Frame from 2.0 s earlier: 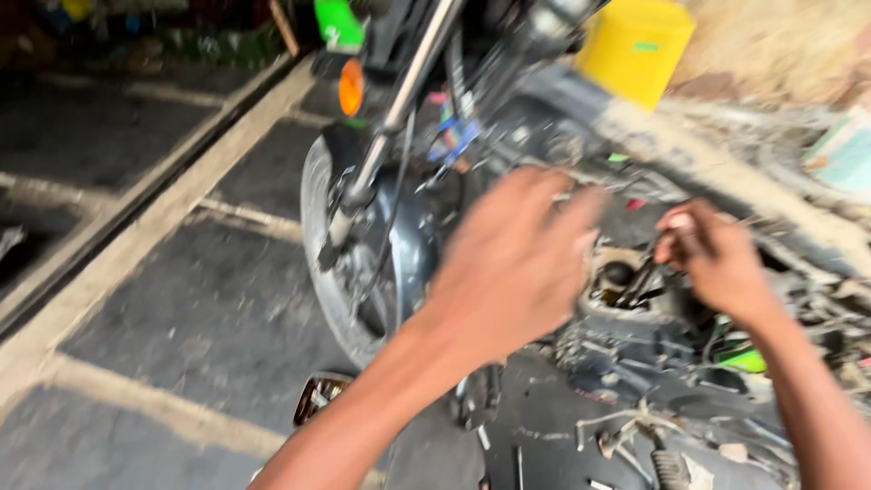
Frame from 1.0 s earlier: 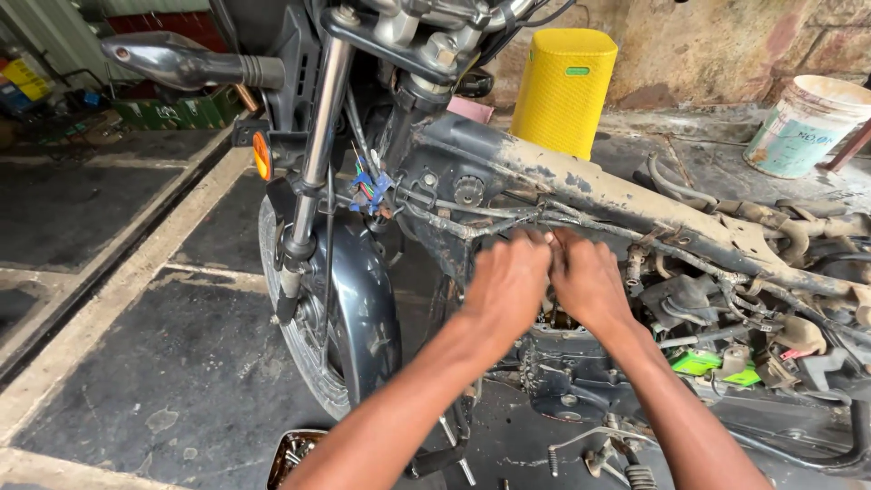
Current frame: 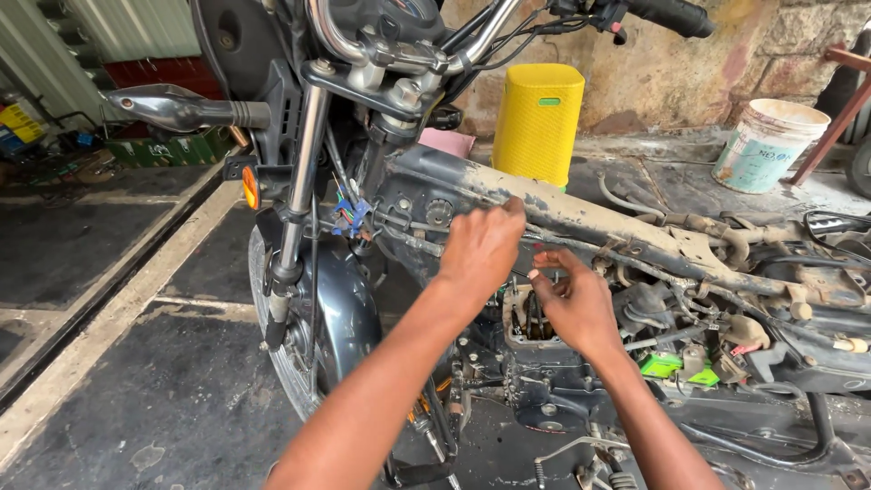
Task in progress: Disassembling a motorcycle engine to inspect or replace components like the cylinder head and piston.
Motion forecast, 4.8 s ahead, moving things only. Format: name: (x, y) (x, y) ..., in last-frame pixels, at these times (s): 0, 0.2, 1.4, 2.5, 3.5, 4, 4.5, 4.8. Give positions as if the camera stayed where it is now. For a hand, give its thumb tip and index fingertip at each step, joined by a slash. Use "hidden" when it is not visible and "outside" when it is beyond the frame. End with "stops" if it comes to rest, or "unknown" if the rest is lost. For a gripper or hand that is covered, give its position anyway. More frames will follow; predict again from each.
timing chain: (538, 305) (545, 309) (563, 319) hidden hidden hidden hidden hidden
left hand: (502, 226)/(507, 214) (488, 229)/(491, 219) (487, 245)/(499, 218) (518, 317)/(510, 312) (514, 309)/(510, 311) (513, 300)/(508, 308) (511, 296)/(512, 302) (516, 300)/(517, 295)
right hand: (535, 276)/(542, 259) (542, 279)/(548, 263) (589, 314)/(590, 304) (582, 340)/(577, 318) (656, 413)/(668, 386) unknown

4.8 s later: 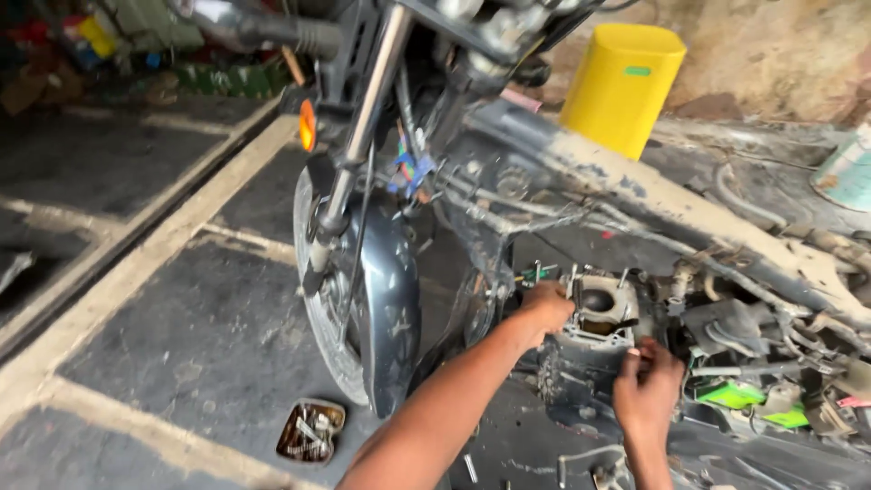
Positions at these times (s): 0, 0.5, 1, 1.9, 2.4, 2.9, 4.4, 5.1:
metal cylinder head gasket: (603, 306) (602, 308) (603, 306) (607, 285) (588, 274) (579, 276) stops
left hand: (569, 306)/(570, 300) (569, 310)/(571, 290) (572, 304)/(573, 289) (571, 288)/(570, 271) (557, 284)/(565, 286) (557, 295)/(555, 292) (544, 291)/(551, 285) (550, 290)/(557, 282)
right hand: (637, 349)/(645, 339) (642, 335)/(640, 330) (641, 336)/(639, 325) (641, 306)/(645, 286) (647, 299)/(651, 282) (623, 313)/(626, 304) (623, 221)/(617, 222) (589, 212)/(599, 209)

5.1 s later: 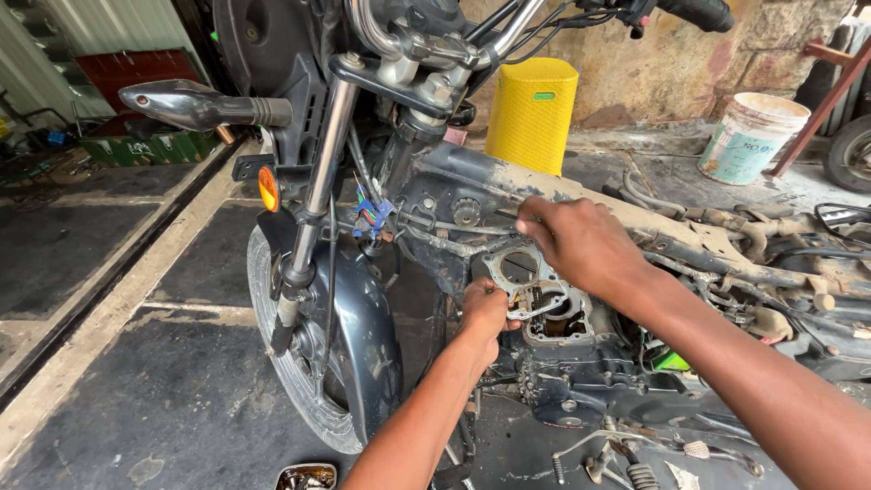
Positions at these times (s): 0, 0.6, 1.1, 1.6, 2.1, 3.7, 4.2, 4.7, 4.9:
metal cylinder head gasket: (525, 279) (522, 282) (520, 284) (525, 277) (576, 316) outside outside outside outside
left hand: (503, 300)/(508, 291) (504, 298)/(506, 291) (505, 296)/(507, 292) (507, 300)/(509, 292) (551, 345)/(555, 332) outside outside outside (369, 470)/(369, 456)
right hand: (523, 222)/(531, 219) (542, 253)/(552, 239) (526, 227)/(523, 217) (584, 225)/(585, 216) (606, 328)/(604, 319) (586, 325)/(576, 324) unknown

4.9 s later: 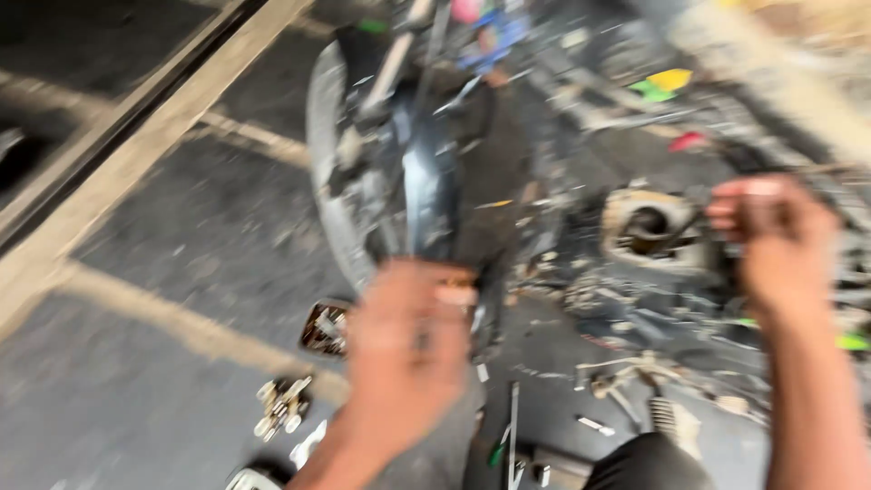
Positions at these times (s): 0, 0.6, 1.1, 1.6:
timing chain: (685, 229) (723, 221) (708, 217) (707, 222)
left hand: (446, 297)/(449, 284) (653, 204)/(635, 201) (667, 167)/(637, 168) (668, 204)/(640, 192)
right hand: (763, 182)/(732, 196) (798, 172)/(758, 188) (794, 166)/(752, 183) (799, 170)/(758, 186)

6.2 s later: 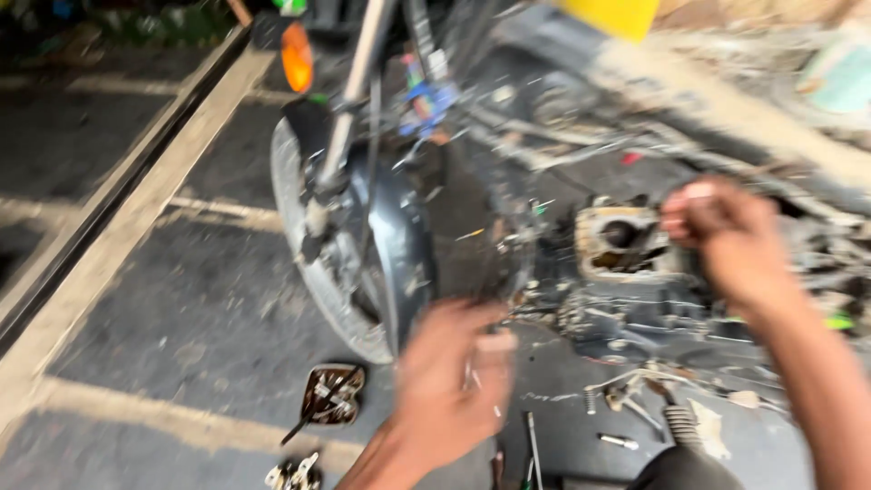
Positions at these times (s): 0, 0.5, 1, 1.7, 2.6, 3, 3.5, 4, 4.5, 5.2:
timing chain: (645, 240) (651, 248) (656, 257) (611, 288) (656, 289) (652, 286) (648, 283) (650, 283) (643, 285) hidden
thin metal rod tool: hidden hidden hidden hidden hidden hidden outside outside (634, 466) (654, 380)
left hand: (488, 340)/(484, 306) (663, 234)/(663, 232) (669, 221)/(660, 227) (591, 273)/(595, 270) (642, 259)/(647, 267) (642, 252)/(630, 268) (644, 251)/(624, 266) (647, 250)/(624, 269) (633, 254)/(619, 267) (642, 244)/(635, 246)
right hand: (691, 193)/(674, 209) (697, 183)/(678, 212) (703, 274)/(695, 265) (658, 362)/(669, 339) (702, 281)/(693, 261) (688, 305)/(698, 293) outside outside outside (664, 433)/(666, 412)

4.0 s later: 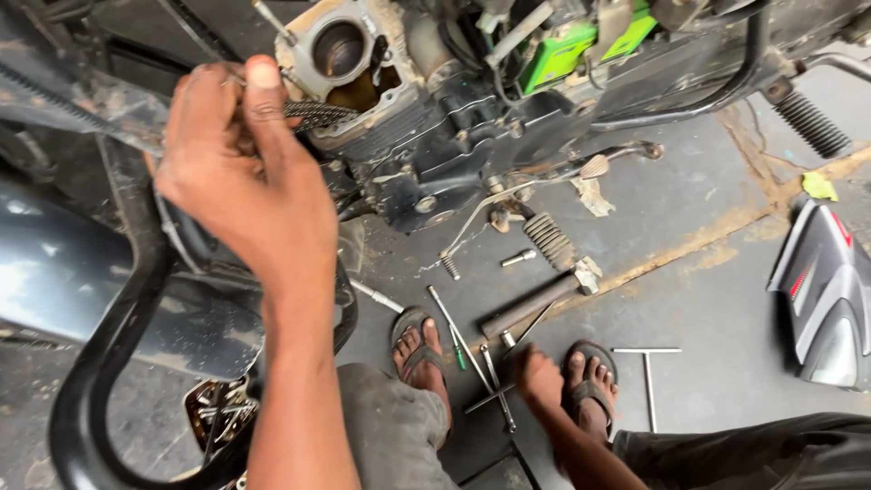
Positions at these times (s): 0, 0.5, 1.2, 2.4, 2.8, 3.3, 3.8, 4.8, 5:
timing chain: (316, 114) (318, 122) hidden hidden hidden hidden hidden (324, 142) (321, 140)
thin metal rod tool: (535, 323) (514, 297) (458, 230) (427, 170) (436, 168) (443, 160) (438, 165) hidden hidden
left hand: (250, 55)/(258, 114) (255, 75)/(263, 112) (218, 48)/(227, 60) (198, 58)/(210, 87) (214, 61)/(220, 90) (224, 67)/(225, 91) (229, 58)/(229, 83) (283, 94)/(283, 118) (282, 92)/(281, 114)
right hand: (517, 356)/(526, 356) (540, 332)/(552, 344) (493, 287)/(489, 258) (448, 192)/(458, 214) (456, 180)/(465, 199) (459, 177)/(474, 199) (456, 181)/(466, 211) (490, 401)/(497, 403) (491, 388)/(497, 383)

